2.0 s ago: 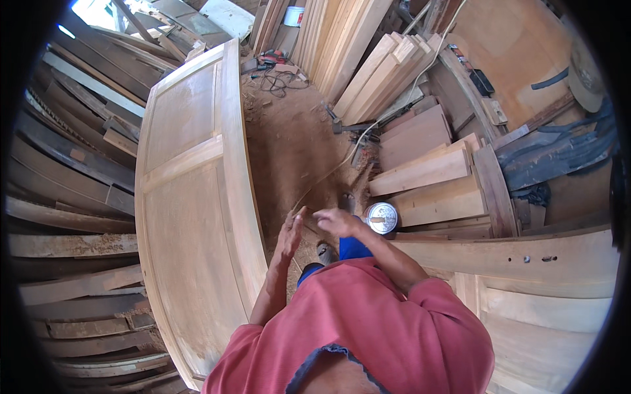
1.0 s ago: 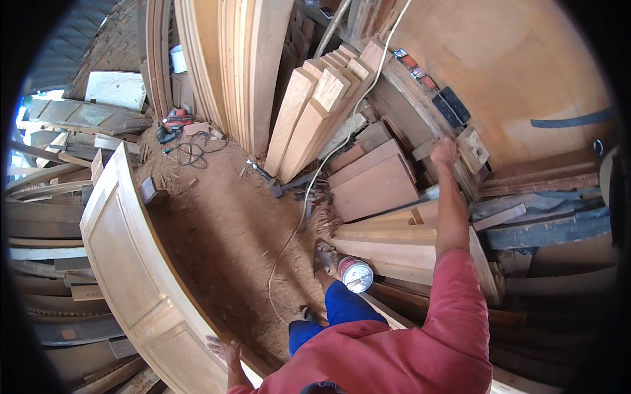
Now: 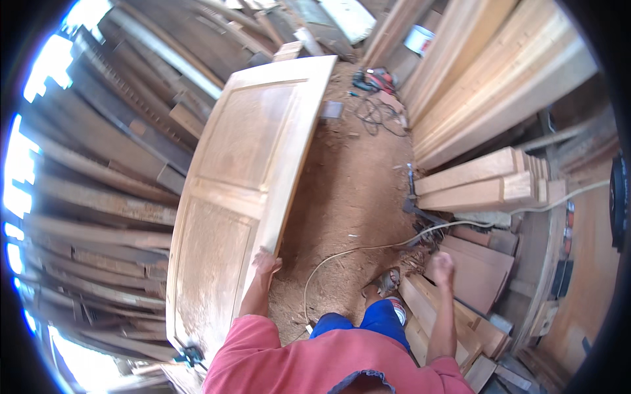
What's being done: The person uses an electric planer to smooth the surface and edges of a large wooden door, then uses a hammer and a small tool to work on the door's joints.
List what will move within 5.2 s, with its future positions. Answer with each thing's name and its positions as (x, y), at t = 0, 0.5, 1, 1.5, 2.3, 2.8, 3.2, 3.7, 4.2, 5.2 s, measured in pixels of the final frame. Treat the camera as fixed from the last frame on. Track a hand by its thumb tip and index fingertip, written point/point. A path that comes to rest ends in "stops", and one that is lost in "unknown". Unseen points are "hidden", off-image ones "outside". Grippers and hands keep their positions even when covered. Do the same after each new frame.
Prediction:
left hand: (276, 265)/(254, 252) (295, 321)/(283, 308) (300, 389)/(303, 388) (356, 378)/(361, 374) outside outside outside outside outside (190, 367)/(190, 363)
right hand: (435, 259)/(438, 255) outside unknown

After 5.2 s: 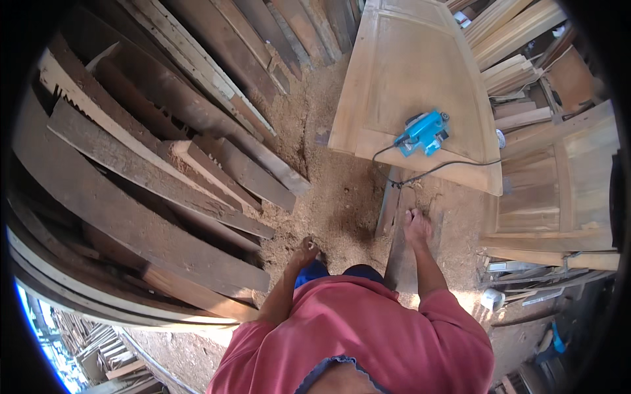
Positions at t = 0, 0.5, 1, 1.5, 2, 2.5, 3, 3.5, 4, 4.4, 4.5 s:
blue electric planer: (424, 133) (424, 133) (421, 134) (361, 147) (348, 135) (352, 93) (339, 148) (336, 107) (339, 110) (328, 139) (332, 126)
left hand: (315, 254)/(311, 245) (337, 163)/(312, 145) (354, 153)/(330, 132) (313, 135)/(303, 131) (310, 137)/(313, 148) (315, 138)/(315, 149) stops
right hand: (408, 214)/(412, 217) (421, 142)/(425, 144) (426, 123)/(426, 125) (374, 145)/(367, 154) (343, 135)/(346, 145) (351, 78)/(350, 90) (327, 157)/(333, 165) (331, 102)/(336, 110) (331, 105)/(335, 118) (316, 145)/(326, 155) (321, 129)/(329, 138)

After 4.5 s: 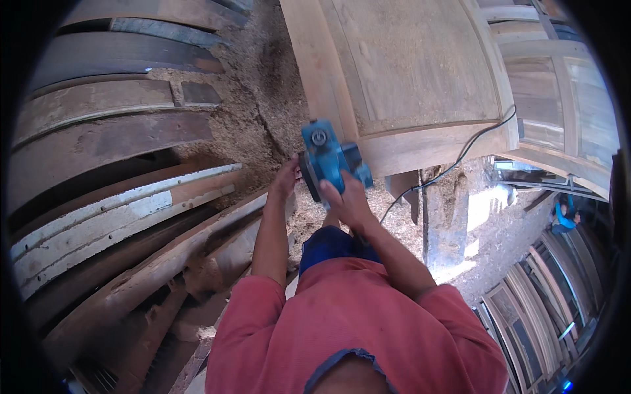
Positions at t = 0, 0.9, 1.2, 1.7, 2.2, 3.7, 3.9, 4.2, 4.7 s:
blue electric planer: (330, 163) (368, 193) (364, 171) (327, 51) (312, 24) (325, 52) (308, 8) (303, 5) (326, 129)
left hand: (295, 153)/(308, 158) (302, 155)/(301, 152) (297, 159)/(299, 158) (315, 153)/(286, 141) (354, 154)/(320, 124) (326, 153)/(309, 142) (329, 156)/(311, 145) (329, 157)/(315, 145) (284, 150)/(289, 144)
right hand: (323, 182)/(332, 177) (358, 205)/(363, 200) (357, 181)/(360, 182) (318, 29)/(326, 54) outside/(310, 14) (314, 35)/(321, 57) outside/(304, 7) outside (323, 146)/(326, 147)

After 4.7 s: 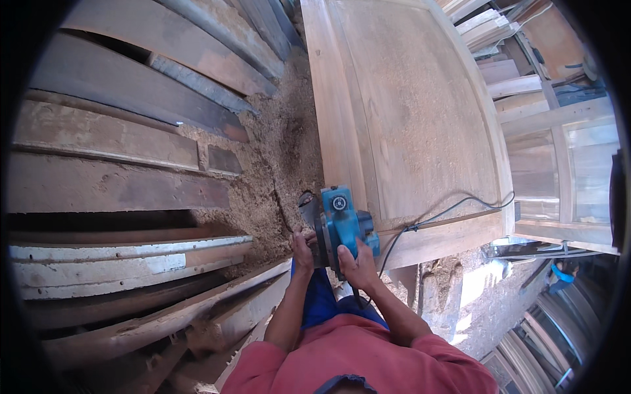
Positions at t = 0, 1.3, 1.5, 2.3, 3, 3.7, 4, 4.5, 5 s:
blue electric planer: (344, 228) (340, 174) (342, 183) (312, 43) (359, 185) (335, 57) (333, 30) (332, 68) (333, 59)
left hand: (298, 233)/(303, 227) (310, 239)/(301, 232) (307, 239)/(297, 233) (319, 244)/(315, 242) (307, 194)/(311, 196) (318, 154)/(317, 156) (307, 112)/(295, 100) (232, 59)/(227, 52) (231, 56)/(225, 51)
right hand: (339, 243)/(340, 242) (333, 188)/(337, 191) (336, 200)/(341, 202) (303, 27)/(307, 42) (354, 199)/(357, 201) (332, 45)/(334, 61) (326, 17)/(329, 32) (325, 67)/(329, 80) (325, 57)/(332, 69)

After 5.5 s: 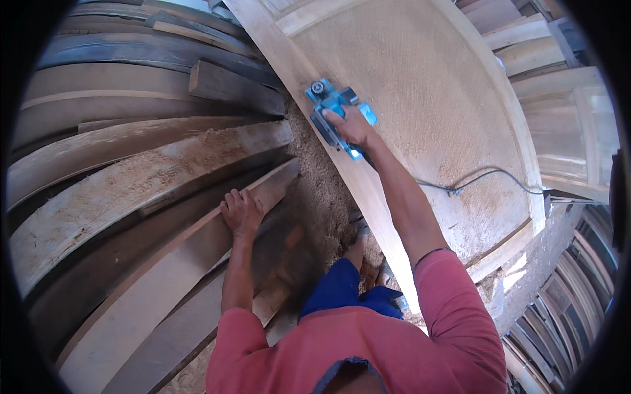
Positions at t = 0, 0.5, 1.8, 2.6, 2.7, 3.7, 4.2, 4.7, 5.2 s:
blue electric planer: (337, 116) (342, 118) (260, 20) (297, 90) (291, 80) (274, 62) (274, 65) (243, 14) (295, 69)
left hand: (255, 199)/(245, 196) (181, 233)/(155, 225) (205, 187)/(183, 176) (205, 180)/(189, 171) (205, 180)/(189, 172) (204, 177)/(192, 175) stops
right hand: (324, 114)/(331, 118) (332, 114)/(340, 122) (246, 12)/(258, 21) (291, 99)/(301, 104) (286, 91)/(296, 97) (270, 66)/(280, 73) (269, 71)/(279, 77) (231, 6)/(245, 17) (289, 77)/(299, 82)

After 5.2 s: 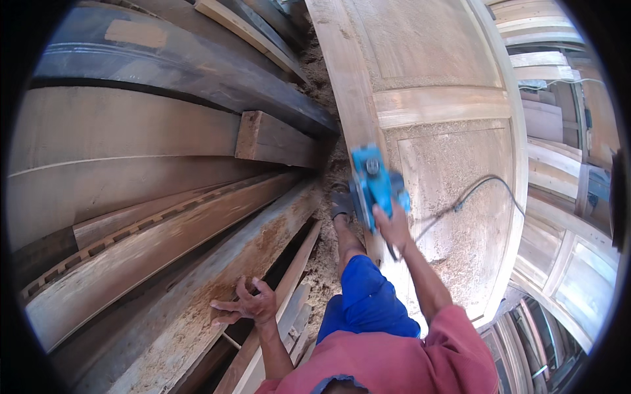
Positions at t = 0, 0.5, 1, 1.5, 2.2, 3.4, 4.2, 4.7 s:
blue electric planer: (378, 187) (364, 131) (346, 53) (390, 203) (363, 79) (349, 56) (379, 223) (364, 167)
right hand: (372, 203)/(374, 201) (357, 133)/(359, 141) (335, 33)/(345, 55) (387, 221)/(388, 216) (356, 63)/(362, 84) (342, 37)/(351, 61) (378, 246)/(382, 234) (357, 174)/(364, 174)

